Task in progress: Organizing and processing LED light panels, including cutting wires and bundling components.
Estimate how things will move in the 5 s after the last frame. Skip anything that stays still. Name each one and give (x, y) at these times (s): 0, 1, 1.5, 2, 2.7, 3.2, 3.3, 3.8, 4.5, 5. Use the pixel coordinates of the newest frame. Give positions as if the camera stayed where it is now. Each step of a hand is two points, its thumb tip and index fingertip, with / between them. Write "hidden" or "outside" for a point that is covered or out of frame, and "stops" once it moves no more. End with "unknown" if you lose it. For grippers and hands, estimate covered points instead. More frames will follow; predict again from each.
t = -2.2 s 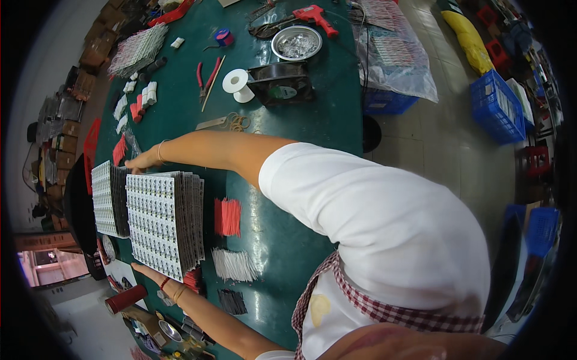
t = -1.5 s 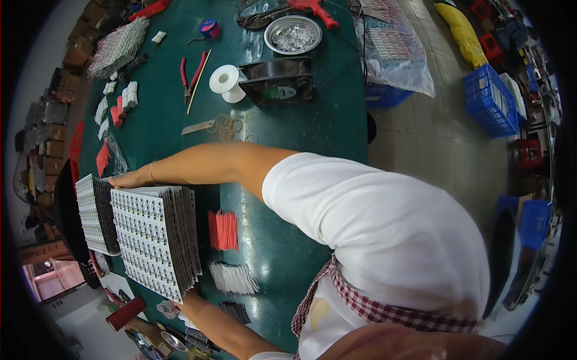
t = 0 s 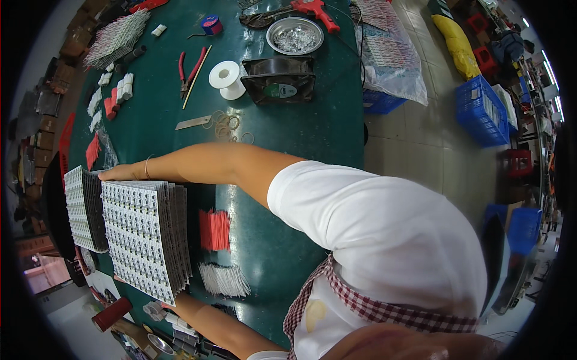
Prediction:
stack of white LED panels: (142, 238) (147, 254) (154, 224) (147, 226) (143, 231) (156, 279) stops
bunch of white wires: (224, 280) (224, 280) (224, 280) (224, 280) (224, 280) (224, 280) (224, 280) (224, 280) (224, 280) (201, 278)
crumpled clear plastic bag: hidden hidden (294, 186) (294, 186) (294, 186) (278, 219) (284, 221) (291, 219) (286, 220) (258, 237)
few loose white wire pieces: hidden hidden (170, 214) (170, 214) (170, 214) (170, 214) (176, 220) (206, 243) (241, 265) (242, 266)
right hand: (98, 176)/(103, 188) (95, 188)/(101, 203) (107, 162)/(112, 176) (115, 171)/(126, 184) (123, 175)/(133, 187) (281, 227)/(268, 219) (281, 225)/(277, 219) (286, 215)/(278, 210) (269, 206)/(284, 203) (254, 199)/(232, 194)

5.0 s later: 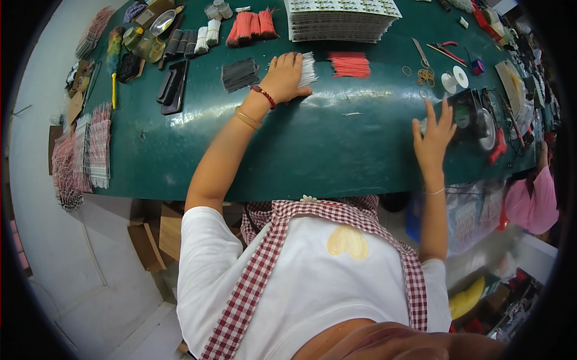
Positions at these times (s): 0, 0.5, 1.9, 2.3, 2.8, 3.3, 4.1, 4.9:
bunch of red wires: (349, 64) (344, 64) (358, 74) (358, 81) (343, 53) (315, 74) (311, 97) (307, 91)
bunch of white wires: (299, 69) (300, 64) (284, 59) stops
tan rubber band: (407, 70) (407, 70) (407, 70) (404, 75) (395, 100) hidden hidden hidden
left hand: (306, 84)/(298, 54) (299, 73)/(299, 52) (348, 82)/(347, 60) (345, 80)/(348, 75) (341, 66)/(338, 59) (319, 72)/(322, 68) (319, 111)/(323, 95) (325, 97)/(318, 99)
right hand: (419, 120)/(426, 101) (357, 73)/(352, 49) (359, 79)/(356, 59) (403, 73)/(405, 73) (397, 100)/(393, 95) (362, 225)/(351, 225) (296, 96)/(300, 93) (363, 78)/(361, 64)

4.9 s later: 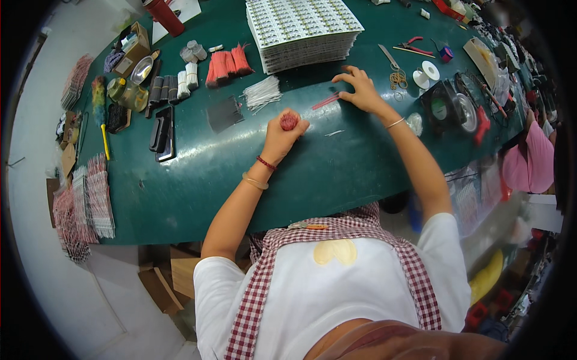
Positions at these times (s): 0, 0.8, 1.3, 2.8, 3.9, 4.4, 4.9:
bunch of red wires: (288, 121) (294, 108) (289, 121) (299, 118) (285, 135) (284, 126) (289, 112)
tan rubber band: hidden hidden hidden (292, 118) (286, 127) (279, 125) (302, 96)
left hand: (306, 123)/(299, 126) (311, 106)/(304, 105) (306, 120)/(297, 118) (305, 119)/(300, 113) (296, 121)/(289, 131) (289, 104)/(293, 119) (303, 110)/(304, 103)
right hand: (338, 96)/(334, 83) (320, 103)/(319, 96) (327, 79)/(319, 75) (281, 139)/(290, 102) (317, 128)/(322, 122) (342, 118)/(326, 114) (297, 98)/(293, 80)

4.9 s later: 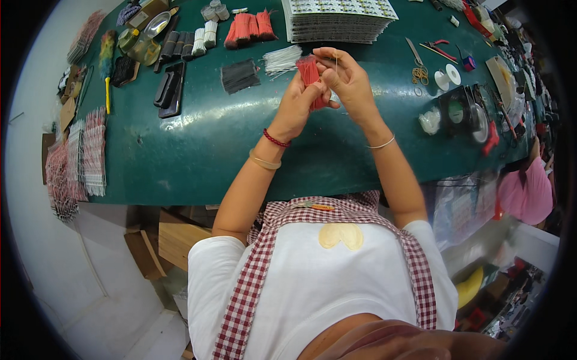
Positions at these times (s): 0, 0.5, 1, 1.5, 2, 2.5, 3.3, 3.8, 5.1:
bunch of red wires: (312, 81) (332, 109) (305, 95) (315, 93) (316, 94) (312, 96) (331, 98) (334, 111) (261, 23)
tan rubber band: (332, 65) (324, 85) (306, 94) (320, 87) (321, 90) (316, 92) hidden hidden hidden
left hand: (327, 81)/(328, 75) (332, 117)/(338, 103) (308, 90)/(314, 84) (320, 87)/(321, 84) (320, 90)/(323, 83) (316, 94)/(321, 84) (329, 114)/(338, 114) (338, 126)/(339, 127) (258, 21)/(252, 19)
right hand: (324, 67)/(321, 50) (321, 86)/(316, 76) (322, 89)/(328, 99) (337, 76)/(338, 87) (330, 82)/(332, 87) (329, 89)/(328, 91) (318, 97)/(318, 108) (342, 76)/(332, 95) (417, 107)/(408, 107)

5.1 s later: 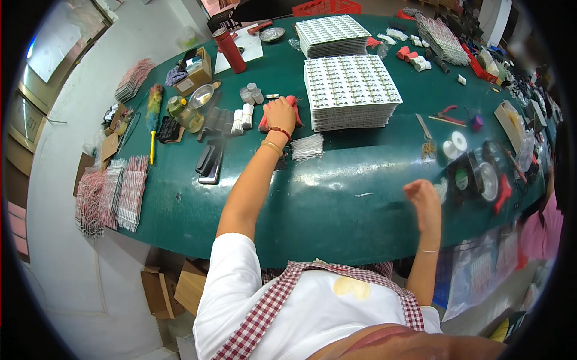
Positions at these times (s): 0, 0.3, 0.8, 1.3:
left hand: (289, 106)/(285, 103) (296, 107)/(287, 102) (319, 169)/(314, 133) (319, 155)/(321, 142)
right hand: (424, 183)/(415, 184) (428, 187)/(419, 188) (430, 182)/(422, 184) (406, 191)/(398, 194)

